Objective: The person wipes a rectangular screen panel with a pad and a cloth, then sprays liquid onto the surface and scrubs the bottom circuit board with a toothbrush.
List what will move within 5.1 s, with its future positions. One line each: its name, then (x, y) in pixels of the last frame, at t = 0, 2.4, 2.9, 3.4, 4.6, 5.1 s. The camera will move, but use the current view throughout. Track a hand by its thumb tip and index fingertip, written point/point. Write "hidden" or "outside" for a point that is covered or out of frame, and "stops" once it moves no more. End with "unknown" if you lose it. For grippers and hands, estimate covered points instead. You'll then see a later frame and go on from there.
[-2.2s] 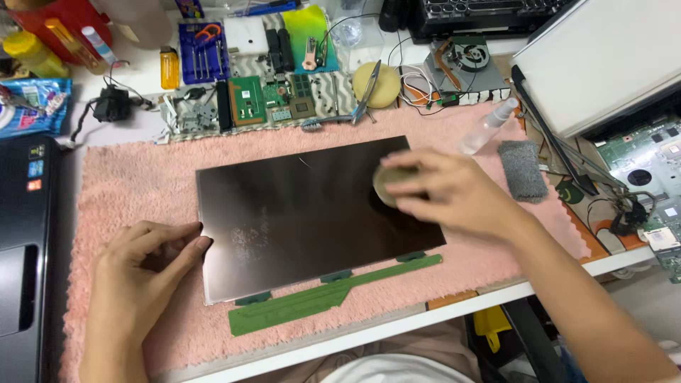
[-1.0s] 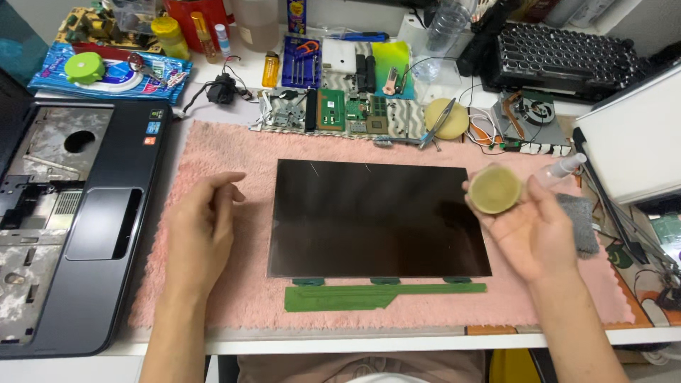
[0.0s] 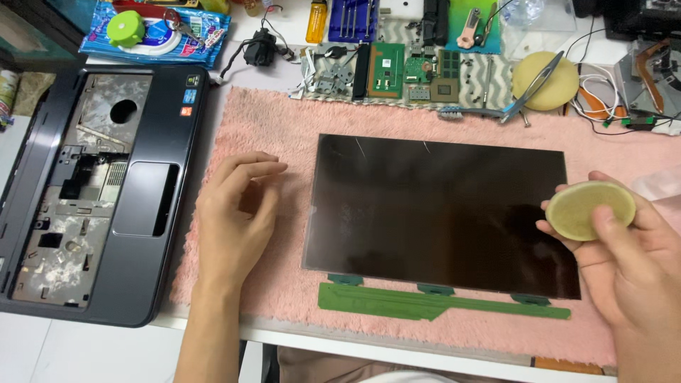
dirty olive round sponge pad: (589, 210) (607, 153) stops
gray microfiber cloth: hidden outside (369, 149) (321, 162) (360, 159) (366, 268)
left hand: (271, 180)/(286, 173) (299, 180)/(301, 176) (307, 192)/(309, 181) (289, 182)/(294, 171) (295, 186)/(303, 175) (294, 184)/(301, 180)
right hand: (599, 214)/(593, 181) outside (373, 154)/(369, 138) (333, 168)/(324, 161) (371, 168)/(364, 161) (379, 276)/(361, 268)

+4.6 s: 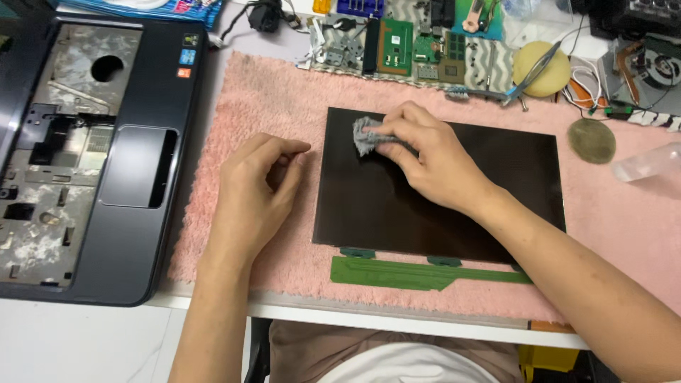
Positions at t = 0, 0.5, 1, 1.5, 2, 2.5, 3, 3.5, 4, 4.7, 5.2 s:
gray microfiber cloth: (368, 136) (377, 245) (425, 122) (431, 227) (491, 132) (484, 210) (534, 131) (524, 241) (459, 222) (330, 169) (388, 170)
left hand: (303, 161)/(311, 150) (302, 159)/(310, 155) (313, 170)/(317, 163) (314, 168)/(320, 162) (313, 173)/(321, 165) (311, 171)/(319, 162) (310, 172)/(312, 161) (315, 175)/(315, 161) (315, 172)/(317, 162) (294, 165)/(310, 157) (297, 166)/(315, 157)
right hand: (379, 146)/(371, 138) (392, 253)/(372, 245) (435, 131)/(422, 114) (449, 242)/(425, 222) (507, 137)/(500, 121) (495, 225)/(475, 208) (547, 137)/(535, 119) (547, 247)/(517, 238) (450, 194)/(448, 163) (331, 183)/(319, 156) (377, 188)/(383, 156)

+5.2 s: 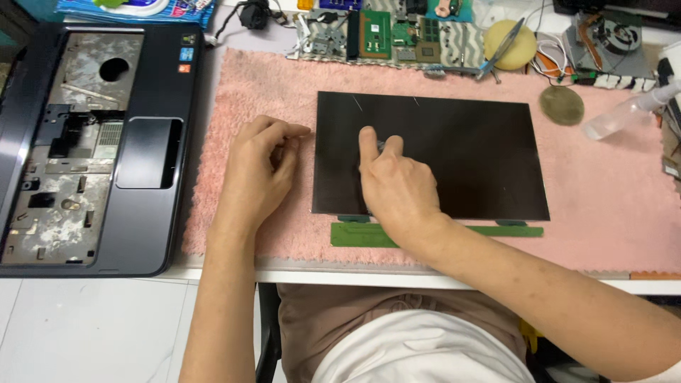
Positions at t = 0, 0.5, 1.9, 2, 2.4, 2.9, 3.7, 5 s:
gray microfiber cloth: (380, 148) (449, 153) (360, 159) (361, 166) (365, 188) (528, 176) (324, 144) (640, 194)
left hand: (295, 147)/(311, 137) (296, 145)/(310, 136) (292, 144)/(306, 132) (292, 143)/(306, 132) (292, 144)/(305, 132) (293, 149)/(304, 135) (323, 167)/(302, 118) (319, 142)/(316, 123)
right hand: (371, 165)/(374, 134) (432, 166)/(444, 136) (360, 121)/(366, 103) (322, 129)/(326, 105) (376, 144)/(372, 115) (545, 141)/(552, 135) (325, 100)/(318, 76) outside

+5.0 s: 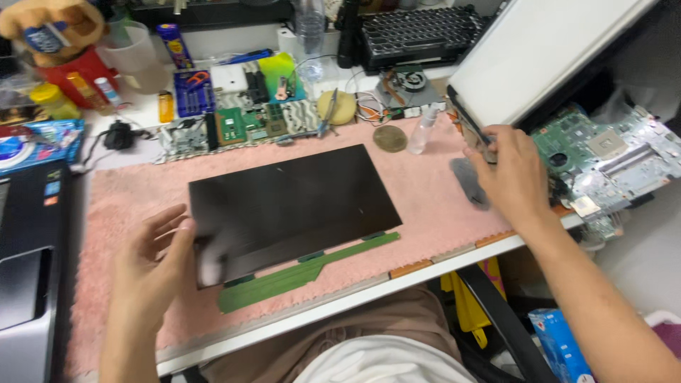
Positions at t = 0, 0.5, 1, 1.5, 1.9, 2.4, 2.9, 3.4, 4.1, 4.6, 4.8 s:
yellow round sponge pad with white back: (335, 107) (335, 107) (337, 97) (298, 152) (223, 183) (196, 181) (194, 189) (199, 184) (197, 205) (213, 241) (202, 228)
left hand: (188, 224)/(187, 208) (155, 227)/(156, 215) (149, 225)/(152, 216) (150, 226)/(157, 217) (159, 221)/(164, 212) (162, 222)/(167, 215) (163, 223)/(168, 216) (168, 225)/(174, 218) (173, 229)/(177, 218) stops
right hand: (468, 152)/(486, 135) (356, 138)/(350, 124) (342, 123)/(340, 84) (329, 178)/(295, 134) (239, 210)/(217, 187) (208, 202)/(196, 185) (205, 213)/(190, 193) (212, 208)/(196, 192) (210, 235)/(191, 221) (231, 270)/(209, 263) (213, 257)/(196, 251)

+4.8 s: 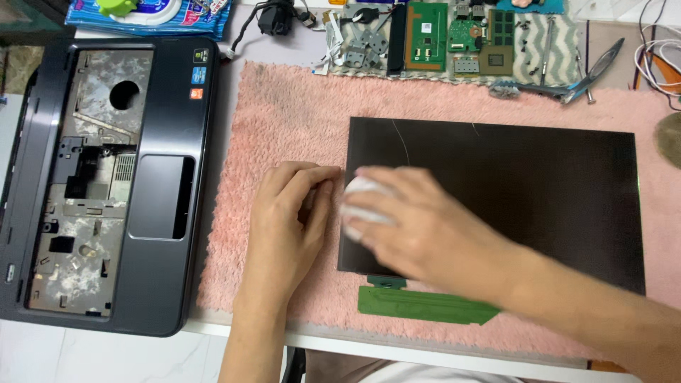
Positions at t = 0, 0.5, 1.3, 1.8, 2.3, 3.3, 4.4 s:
yellow round sponge pad with white back: (368, 207) (388, 252) (425, 206) (404, 150) (390, 161) (447, 176) (470, 214)
left hand: (327, 185)/(338, 172) (327, 185)/(341, 172) (332, 183)/(343, 169) (340, 189)/(346, 176) (338, 186)/(344, 173) (356, 200)/(349, 178) (355, 195)/(348, 179)
right hand: (366, 242)/(346, 224) (394, 282)/(371, 271) (432, 234)/(405, 225) (399, 170)/(383, 158) (384, 187)/(365, 165) (436, 204)/(426, 193) (479, 247)/(451, 220)

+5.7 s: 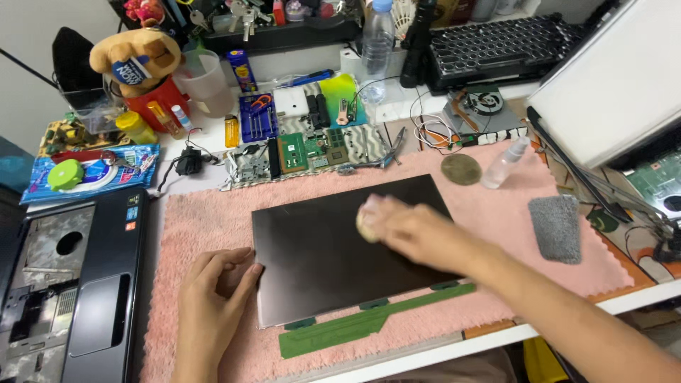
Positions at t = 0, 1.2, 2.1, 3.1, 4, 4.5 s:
yellow round sponge pad with white back: (371, 220) (407, 210) (421, 246) (366, 203) (424, 198) (271, 252)
right hand: (379, 240)/(361, 231) (409, 229)/(392, 206) (433, 268)/(406, 244) (359, 217)/(348, 197) (421, 211)/(408, 203) (270, 272)/(251, 258)

